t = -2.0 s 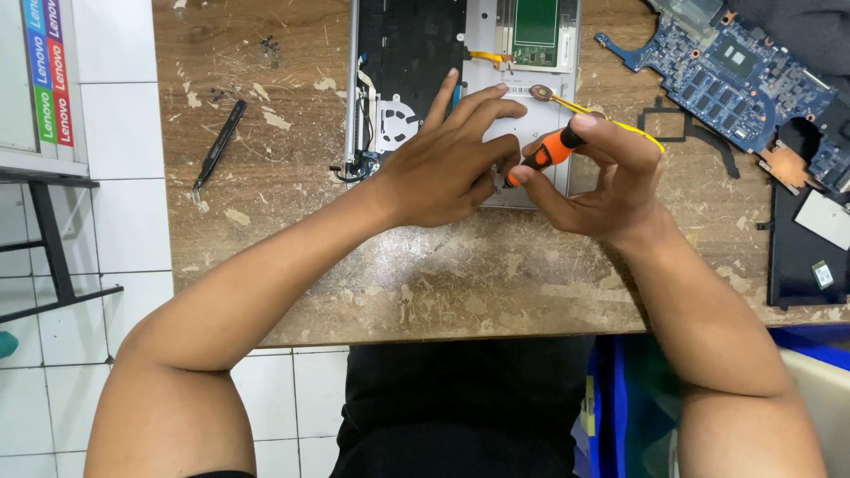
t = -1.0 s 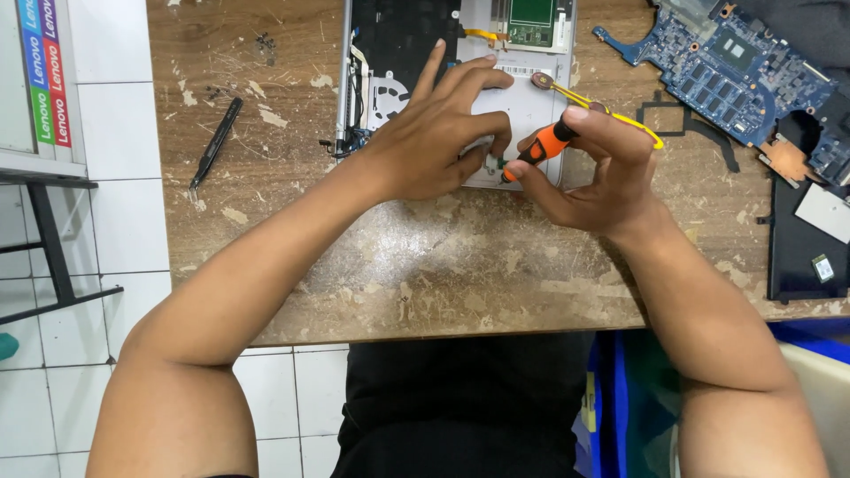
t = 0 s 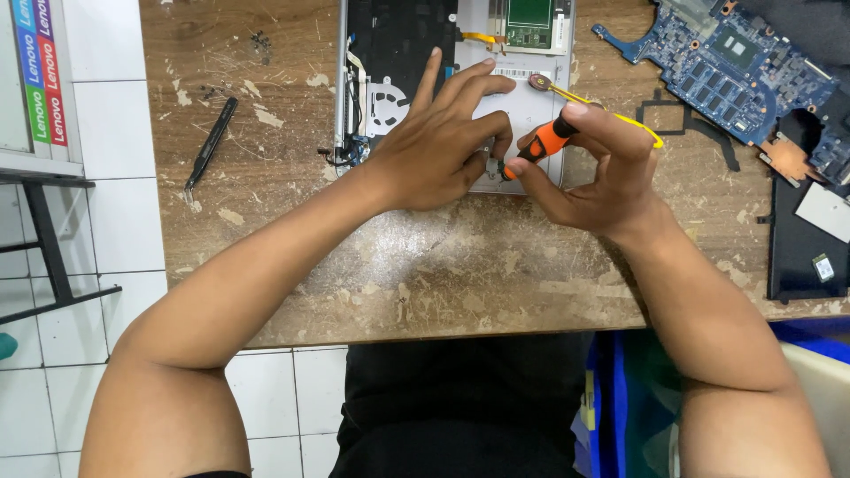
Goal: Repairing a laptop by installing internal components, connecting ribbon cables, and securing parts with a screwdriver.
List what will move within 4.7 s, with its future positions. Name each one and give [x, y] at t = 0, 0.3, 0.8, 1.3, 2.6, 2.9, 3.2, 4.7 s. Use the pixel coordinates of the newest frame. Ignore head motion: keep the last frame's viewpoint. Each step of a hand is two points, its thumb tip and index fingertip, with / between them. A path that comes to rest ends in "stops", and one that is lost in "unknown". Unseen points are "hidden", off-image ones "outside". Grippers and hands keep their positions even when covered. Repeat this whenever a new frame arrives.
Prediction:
orange and black screwdriver: [541, 143] [541, 143] [543, 143] [539, 137] [516, 167] [525, 156] [526, 154] [535, 120]
left hand: [474, 152]/[494, 150] [474, 153]/[493, 157] [479, 158]/[493, 160] [484, 162]/[498, 156] [487, 162]/[491, 166] [487, 164]/[491, 164] [487, 162]/[491, 162] [478, 161]/[482, 151]
right hand: [517, 158]/[576, 120] [518, 158]/[576, 118] [519, 158]/[578, 118] [518, 151]/[573, 110] [502, 186]/[533, 156] [500, 183]/[534, 141] [509, 187]/[543, 136] [515, 143]/[567, 106]

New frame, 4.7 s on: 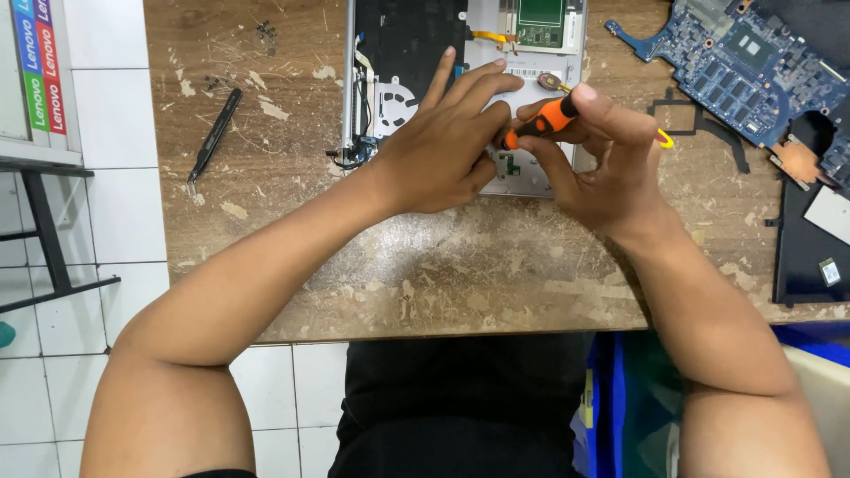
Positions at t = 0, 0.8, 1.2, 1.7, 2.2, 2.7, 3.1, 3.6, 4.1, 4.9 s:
orange and black screwdriver: [547, 118] [544, 113] [585, 108] [569, 119] [565, 121] [551, 125] [553, 130] [546, 132] [556, 136] [547, 141]
left hand: [486, 158]/[491, 149] [489, 159]/[489, 146] [486, 162]/[490, 151] [485, 158]/[493, 148] [488, 162]/[498, 142] [492, 166]/[498, 141] [495, 169]/[499, 142] [482, 155]/[502, 135] [481, 154]/[499, 136] [506, 163]/[499, 138]
right hand: [526, 141]/[582, 105] [507, 140]/[564, 103] [540, 126]/[628, 90] [532, 139]/[607, 93] [529, 141]/[604, 93] [520, 148]/[582, 105] [520, 152]/[586, 112] [516, 157]/[580, 115] [522, 160]/[597, 121] [518, 163]/[582, 121]

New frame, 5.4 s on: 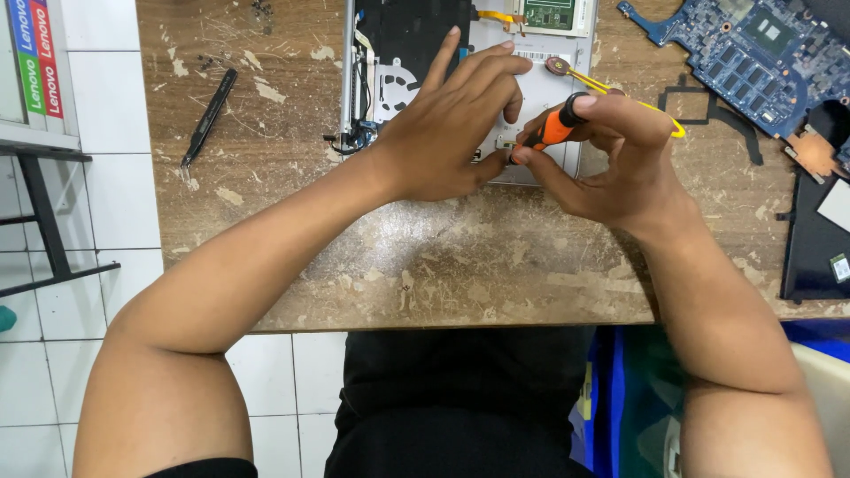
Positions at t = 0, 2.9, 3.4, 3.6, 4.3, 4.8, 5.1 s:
orange and black screwdriver: [550, 129] [549, 140] [537, 145] [542, 138] [550, 134] [557, 132] [558, 126]
left hand: [508, 155]/[504, 126] outside [487, 108]/[512, 117] [492, 126]/[503, 141] [496, 147]/[504, 155] stops
right hand: [524, 153]/[588, 112] [534, 165]/[584, 124] [524, 168]/[566, 143] [531, 170]/[572, 137] [528, 167]/[588, 128] [527, 168]/[598, 126] [542, 167]/[598, 116]

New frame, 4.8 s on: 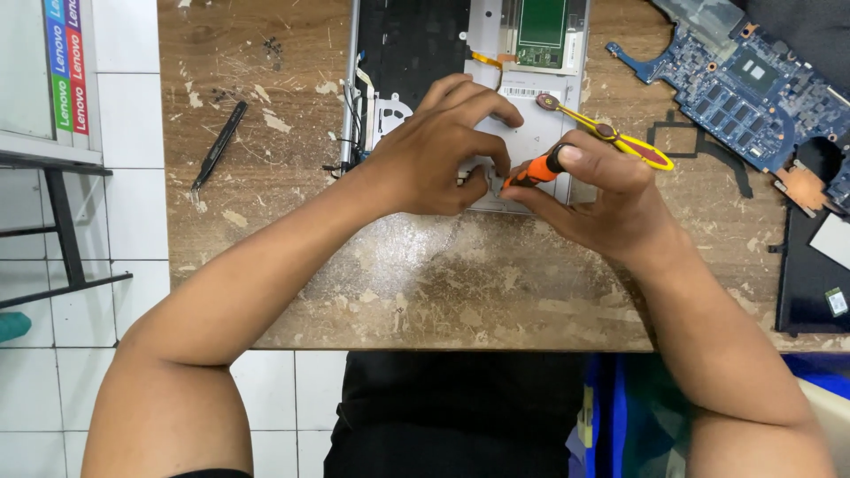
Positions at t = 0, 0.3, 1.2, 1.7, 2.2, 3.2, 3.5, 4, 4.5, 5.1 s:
orange and black screwdriver: [538, 169] [537, 164] [575, 145] [548, 135] [531, 139] [565, 135] [561, 135] [553, 136] [556, 138] [591, 115]
left hand: [488, 177]/[495, 180] [486, 176]/[495, 180] [501, 200]/[509, 152] [486, 179]/[505, 146] [485, 184]/[488, 163] [482, 182]/[487, 166] [482, 181]/[486, 162] [485, 183]/[489, 163] [487, 180]/[488, 160] [506, 172]/[488, 156]
right hand: [513, 199]/[571, 168] [525, 200]/[571, 159] [537, 159]/[622, 138] [521, 153]/[583, 118] [517, 164]/[562, 130] [527, 151]/[605, 115] [525, 151]/[599, 115] [520, 154]/[588, 116] [522, 154]/[592, 120] [558, 124]/[629, 86]

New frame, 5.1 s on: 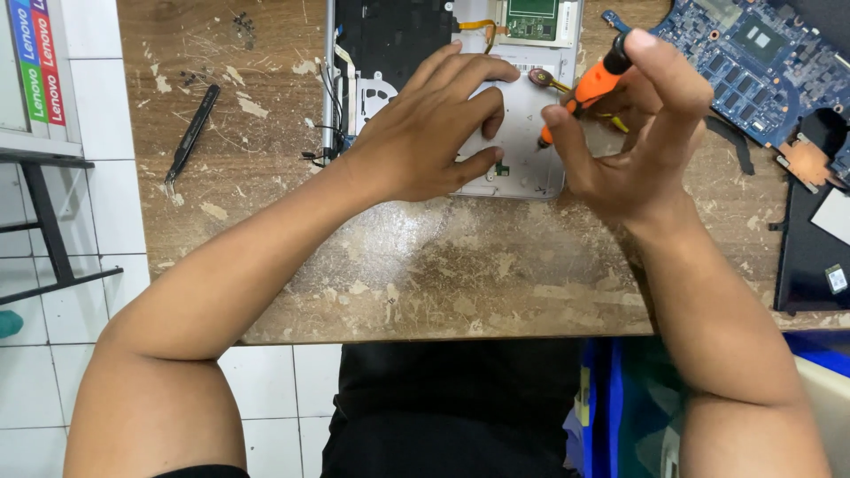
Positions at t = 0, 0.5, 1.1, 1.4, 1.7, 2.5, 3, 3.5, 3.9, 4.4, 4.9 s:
orange and black screwdriver: [588, 89] [602, 56] [586, 62] [585, 72] [572, 82] [487, 7] [478, 10] stops
yellow toothbrush: [604, 113] [604, 113] [604, 113] [604, 113] [604, 113] [576, 99] [593, 110] [562, 141] [561, 155] [566, 166] [566, 156]
left hand: [499, 153]/[479, 136] [509, 156]/[481, 138] [499, 147]/[484, 138] [502, 135]/[489, 129] [523, 159]/[511, 142] [453, 43]/[466, 73] [462, 43]/[474, 54] stops
right hand: [553, 99]/[631, 54] [580, 73]/outside [564, 81]/[604, 7] [554, 81]/[615, 8] [536, 94]/[602, 17] [562, 91]/[585, 89] [558, 111]/[564, 105] [536, 148]/[548, 152] [534, 165]/[542, 164] [544, 176]/[542, 178] [543, 171]/[545, 168]

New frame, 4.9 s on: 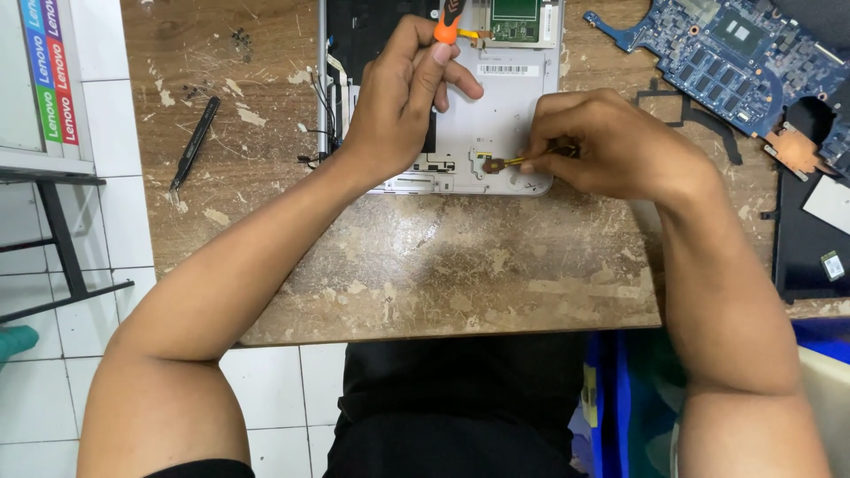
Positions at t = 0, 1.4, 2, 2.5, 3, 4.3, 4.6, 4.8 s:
orange and black screwdriver: [450, 16] [438, 22] [403, 35] [407, 37] [407, 34] [409, 32] stops
yellow toothbrush: [551, 154] [595, 102] [569, 114] [575, 166] [584, 164] [582, 58] [546, 75] [534, 69]
left hand: [445, 48]/[453, 56] [435, 54]/[447, 40] [423, 67]/[432, 54] [427, 68]/[434, 59] [424, 74]/[433, 61] [426, 80]/[437, 64] [429, 76]/[437, 63] [430, 73]/[435, 62]
right hand: [530, 170]/[532, 167] [539, 100]/[571, 82] [548, 111]/[555, 114] [564, 172]/[567, 171] [576, 171]/[580, 172] [562, 50]/[583, 61] [531, 76]/[537, 60] [526, 68]/[527, 60]

